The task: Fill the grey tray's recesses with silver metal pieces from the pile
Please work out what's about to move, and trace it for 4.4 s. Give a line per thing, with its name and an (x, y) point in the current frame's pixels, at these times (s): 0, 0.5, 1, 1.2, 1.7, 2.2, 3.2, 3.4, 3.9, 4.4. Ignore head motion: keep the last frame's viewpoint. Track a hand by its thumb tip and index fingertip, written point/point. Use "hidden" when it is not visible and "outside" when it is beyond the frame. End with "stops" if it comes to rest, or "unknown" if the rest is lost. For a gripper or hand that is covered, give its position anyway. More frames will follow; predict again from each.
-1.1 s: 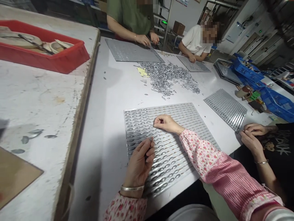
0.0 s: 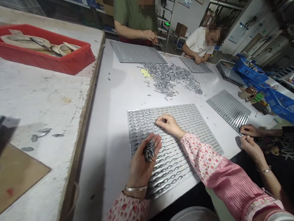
left hand: (147, 141)/(152, 135) (150, 142)/(150, 135) (150, 142)/(151, 141) (151, 140)/(151, 139) (148, 140)/(150, 139) (147, 144)/(149, 138) (142, 141)/(145, 134) (147, 143)/(147, 135) stops
right hand: (155, 124)/(156, 125) (153, 139)/(152, 139) (156, 120)/(156, 121) (156, 120)/(157, 122) (151, 137)/(152, 136) (155, 118)/(156, 120) (149, 142)/(150, 143) (157, 118)/(157, 120) (155, 115)/(155, 118) (148, 142)/(150, 138)

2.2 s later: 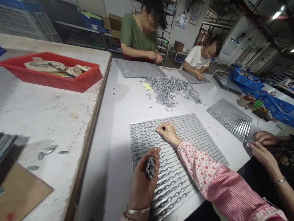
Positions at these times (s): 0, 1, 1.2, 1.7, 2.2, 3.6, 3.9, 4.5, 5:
right hand: (157, 130)/(158, 131) (152, 155)/(153, 157) (159, 130)/(159, 132) (157, 126)/(157, 129) (151, 155)/(153, 151) (150, 148)/(150, 146) (158, 121)/(157, 122) (155, 124)/(156, 125) (151, 140)/(152, 140)

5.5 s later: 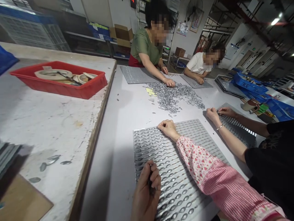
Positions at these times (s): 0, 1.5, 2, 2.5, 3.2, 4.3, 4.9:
handful of silver metal pieces: (151, 180) hidden hidden hidden outside outside outside
grey tray with oval recesses: (175, 164) (174, 143) (171, 155) stops
right hand: (158, 127)/(159, 128) (181, 175)/(178, 153) (177, 186)/(171, 178) (202, 198)/(201, 199) (188, 189)/(191, 190) (188, 182)/(192, 186) (193, 197)/(193, 195)

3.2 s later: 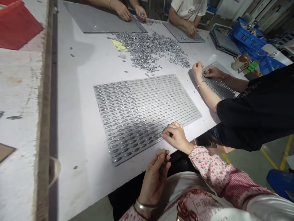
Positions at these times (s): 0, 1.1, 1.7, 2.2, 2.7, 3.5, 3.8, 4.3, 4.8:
handful of silver metal pieces: (163, 165) (160, 159) (160, 163) (160, 159) (160, 162) (157, 157) stops
left hand: (165, 155)/(164, 152) (161, 149)/(162, 147) (162, 147)/(162, 148) (160, 148)/(162, 146) (163, 148)/(163, 146) (158, 145)/(159, 141) (162, 147)/(160, 146) (159, 143)/(159, 145) (158, 145)/(160, 142)
right hand: (160, 135)/(164, 136) (160, 130)/(164, 133) (161, 138)/(162, 138) (161, 129)/(161, 130) (159, 130)/(160, 130) (161, 126)/(160, 128) (157, 126)/(158, 127) (157, 140)/(157, 138) (155, 123)/(157, 124)

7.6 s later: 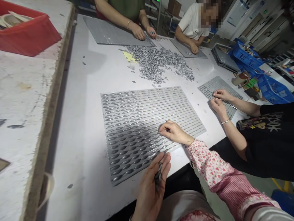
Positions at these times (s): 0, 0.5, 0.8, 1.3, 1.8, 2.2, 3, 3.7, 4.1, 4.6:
left hand: (159, 164)/(161, 155) (158, 162)/(162, 153) (151, 156)/(155, 150) (160, 160)/(162, 156) (164, 161)/(163, 159) (164, 161)/(163, 159) (159, 158)/(161, 155) (160, 154)/(159, 152) (162, 157)/(162, 164) (153, 160)/(153, 152)
right hand: (160, 133)/(159, 133) (158, 134)/(160, 134) (162, 168)/(160, 162) (156, 132)/(155, 132) (150, 132)/(153, 133) (150, 132)/(153, 132) (157, 130)/(157, 130) (159, 152)/(157, 151) (163, 162)/(160, 160) (154, 129)/(155, 131)

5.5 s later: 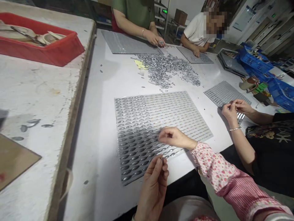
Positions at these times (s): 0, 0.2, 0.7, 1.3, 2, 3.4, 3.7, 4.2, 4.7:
handful of silver metal pieces: (161, 173) (162, 172) (163, 168) (162, 171) (161, 165) (162, 169) (162, 169) (161, 168) (159, 164)
left hand: (162, 161)/(160, 157) (161, 157)/(160, 158) (162, 160)/(163, 157) (162, 158)/(161, 157) (161, 160)/(160, 152) (162, 160)/(161, 156) (162, 160)/(161, 156) (160, 158)/(158, 154) (158, 154)/(159, 149)
right hand: (158, 141)/(158, 141) (163, 160)/(163, 158) (163, 129)/(161, 129) (162, 134)/(163, 134) (160, 125)/(158, 125) (155, 129)/(156, 130) (154, 128)/(156, 130) (156, 132)/(157, 133) (165, 124)/(166, 125)

